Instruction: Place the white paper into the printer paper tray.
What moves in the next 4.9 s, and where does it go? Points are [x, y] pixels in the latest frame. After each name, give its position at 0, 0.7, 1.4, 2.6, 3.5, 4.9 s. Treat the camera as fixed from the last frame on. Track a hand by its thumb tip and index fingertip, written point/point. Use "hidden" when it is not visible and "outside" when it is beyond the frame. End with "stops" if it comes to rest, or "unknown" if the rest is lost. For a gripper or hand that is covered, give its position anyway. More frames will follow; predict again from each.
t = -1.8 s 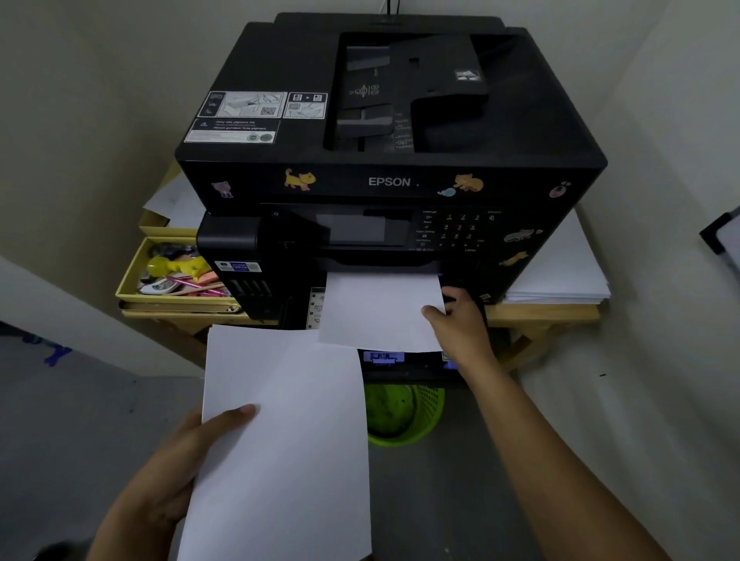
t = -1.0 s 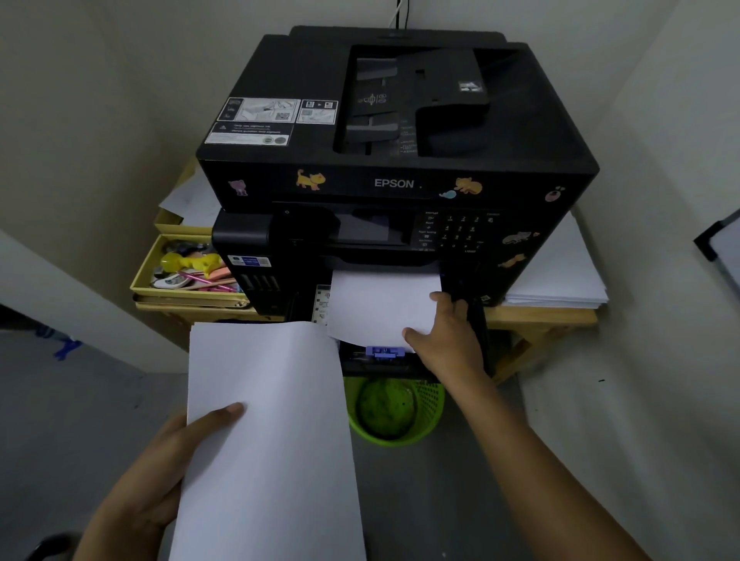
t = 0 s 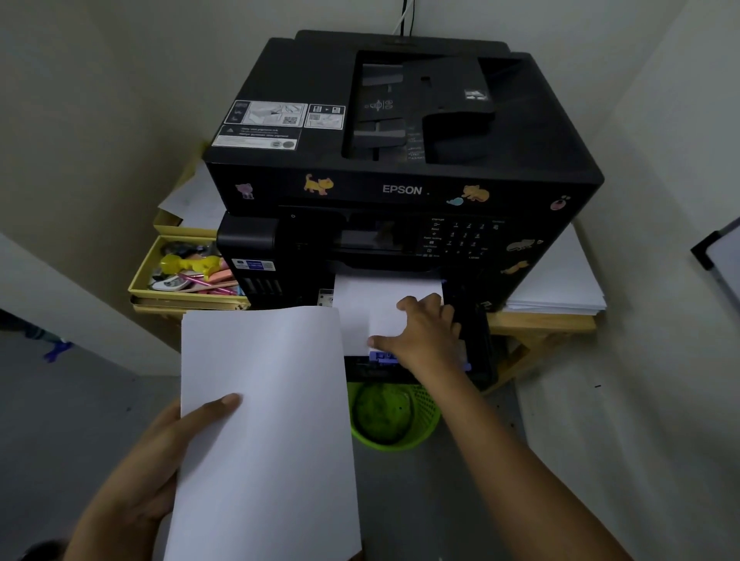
white paper stack: [382, 307] [394, 298] [394, 298] [394, 298] [394, 298] hidden
white paper stack: [266, 425] [357, 422] [351, 395] [351, 389] [358, 330] [357, 298]
black paper tray with blue guide: [382, 357] [382, 357] [409, 345] [390, 352] [394, 304] [407, 285]
left hand: [237, 402]/[241, 392] [316, 398]/[322, 379] [316, 390]/[316, 381] [325, 385]/[320, 357] [330, 324]/[327, 301] [332, 299]/[333, 280]
right hand: [368, 340]/[400, 308] [401, 363]/[404, 343] [438, 383]/[438, 362] [432, 380]/[436, 365] [429, 322]/[434, 309] [427, 298]/[442, 308]

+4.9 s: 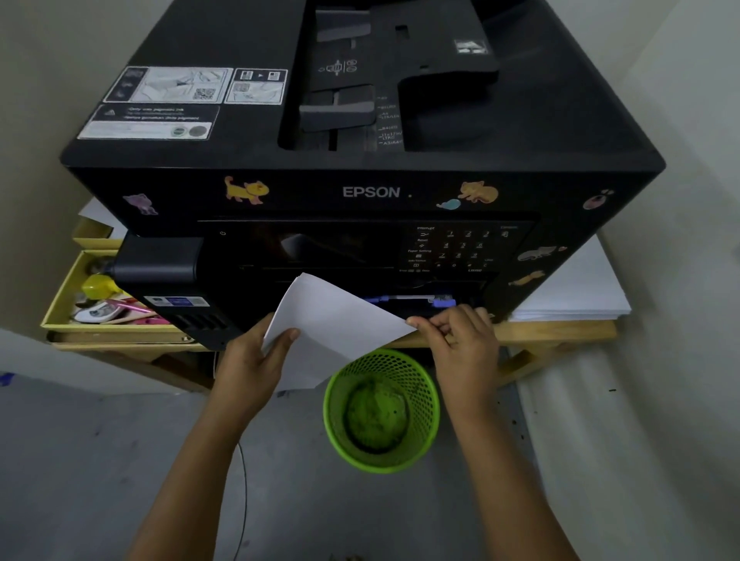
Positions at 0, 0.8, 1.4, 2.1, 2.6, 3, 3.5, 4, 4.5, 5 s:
white paper stack: [326, 330] [338, 317] [327, 345] [303, 348] outside outside outside outside outside [346, 286]
black paper tray with blue guide: [391, 304] [397, 290] [380, 287] stops
left hand: [293, 333]/[292, 309] [306, 319]/[309, 303] [299, 338]/[300, 322] [225, 350]/[215, 311] outside unknown
right hand: [417, 321]/[436, 334] [415, 298]/[430, 313] [421, 308]/[434, 298] [404, 348]/[399, 298] [402, 15]/outside outside outside outside outside [449, 239]/[429, 183]

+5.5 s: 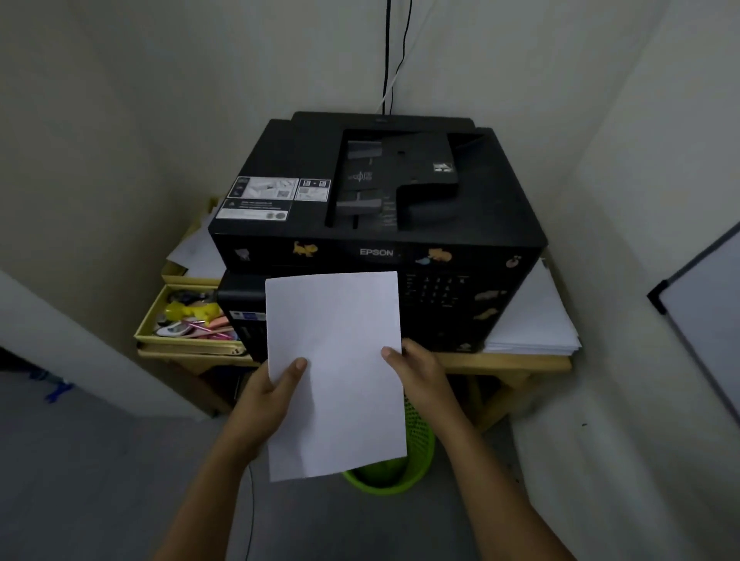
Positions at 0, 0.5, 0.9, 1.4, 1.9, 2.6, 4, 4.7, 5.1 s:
white paper stack: [335, 370] [298, 391] [288, 392] [286, 398] [287, 392] [281, 390] stops
black paper tray with blue guide: hidden [378, 345] [374, 342] [371, 341] [367, 342] [362, 342] [354, 358] [348, 380] [348, 391]
left hand: [302, 361]/[301, 352] [266, 383]/[269, 376] [256, 385]/[259, 377] [254, 390]/[257, 381] [256, 383]/[260, 377] [251, 381]/[255, 376] [249, 381]/[254, 374] stops
right hand: [387, 350]/[379, 352] [379, 340]/[377, 346] [377, 335]/[376, 337] [375, 335]/[374, 338] [376, 336]/[376, 343] [375, 338]/[380, 348] [377, 372]/[381, 379] [377, 402]/[377, 403] [376, 417]/[378, 412]

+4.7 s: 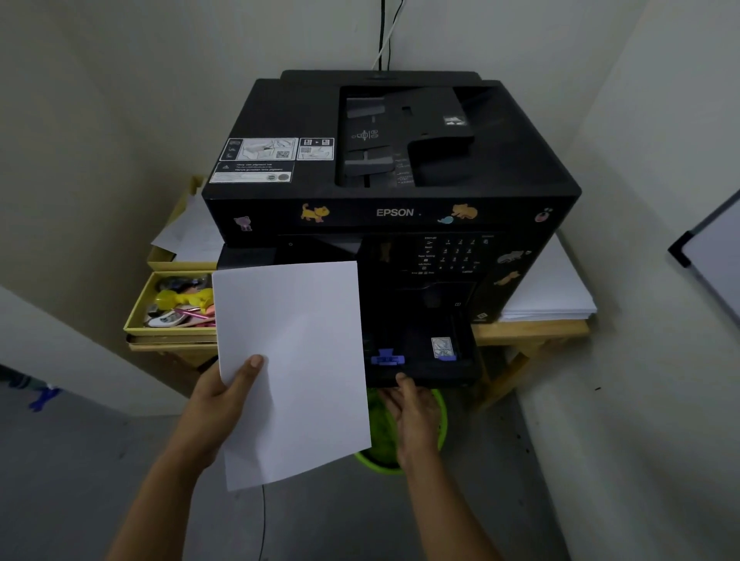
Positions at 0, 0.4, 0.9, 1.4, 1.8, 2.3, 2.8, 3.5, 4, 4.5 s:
white paper stack: [293, 370] [295, 371] [309, 376] [344, 379] [374, 389] [383, 410] [394, 401] [394, 374] [389, 355] [388, 346]
black paper tray with blue guide: [384, 349] [387, 358] [399, 376] stops
left hand: [256, 359]/[259, 352] [257, 361]/[261, 352] [271, 362]/[277, 353] [306, 362]/[309, 355] [340, 369]/[340, 358] [353, 380]/[345, 370] [342, 371]/[346, 385] [348, 346]/[336, 350] [344, 326]/[341, 336] [343, 322]/[337, 323]
right hand: [398, 378]/[396, 379] [398, 393]/[399, 389] [427, 392]/[428, 435] [403, 363]/[422, 333] [423, 367]/[440, 333] [426, 381]/[431, 354] [434, 369]/[437, 347] [431, 340]/[434, 321] [425, 325]/[426, 310] [430, 338]/[429, 344]

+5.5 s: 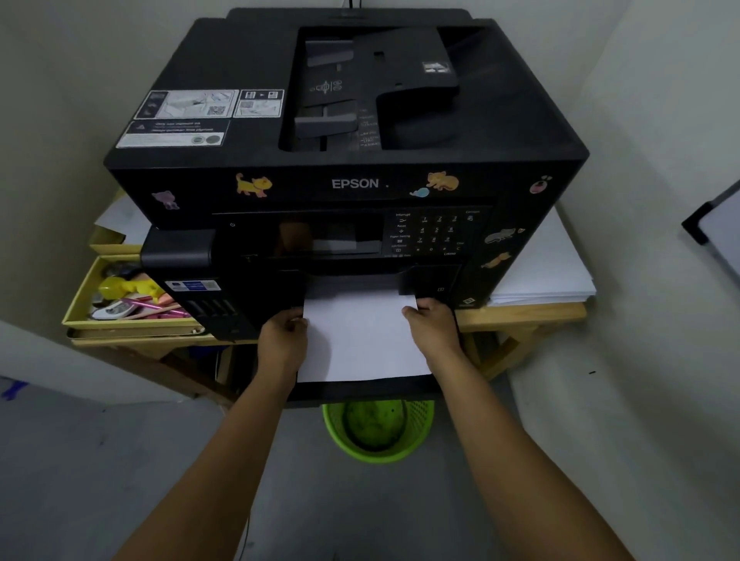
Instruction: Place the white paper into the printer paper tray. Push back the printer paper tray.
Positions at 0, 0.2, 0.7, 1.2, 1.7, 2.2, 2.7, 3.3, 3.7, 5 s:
black paper tray with blue guide: [358, 387] [358, 387] [358, 387] [358, 387] [358, 387] [360, 382] [359, 377] [359, 327] [358, 302] [356, 287]
left hand: [299, 320]/[302, 313] [305, 320]/[300, 311] [309, 344]/[300, 323] [308, 334]/[301, 314] [322, 353]/[302, 329] [319, 399]/[310, 361] [307, 399]/[305, 364] [307, 354]/[303, 329] [309, 326]/[301, 328] [315, 317]/[291, 280]
right hand: [407, 312]/[404, 310] [411, 326]/[409, 316] [417, 337]/[420, 317] [414, 327]/[417, 305] [397, 351]/[409, 324] [408, 394]/[422, 356] [407, 390]/[414, 357] [399, 344]/[422, 302] [399, 320]/[423, 286] [399, 311]/[431, 293]

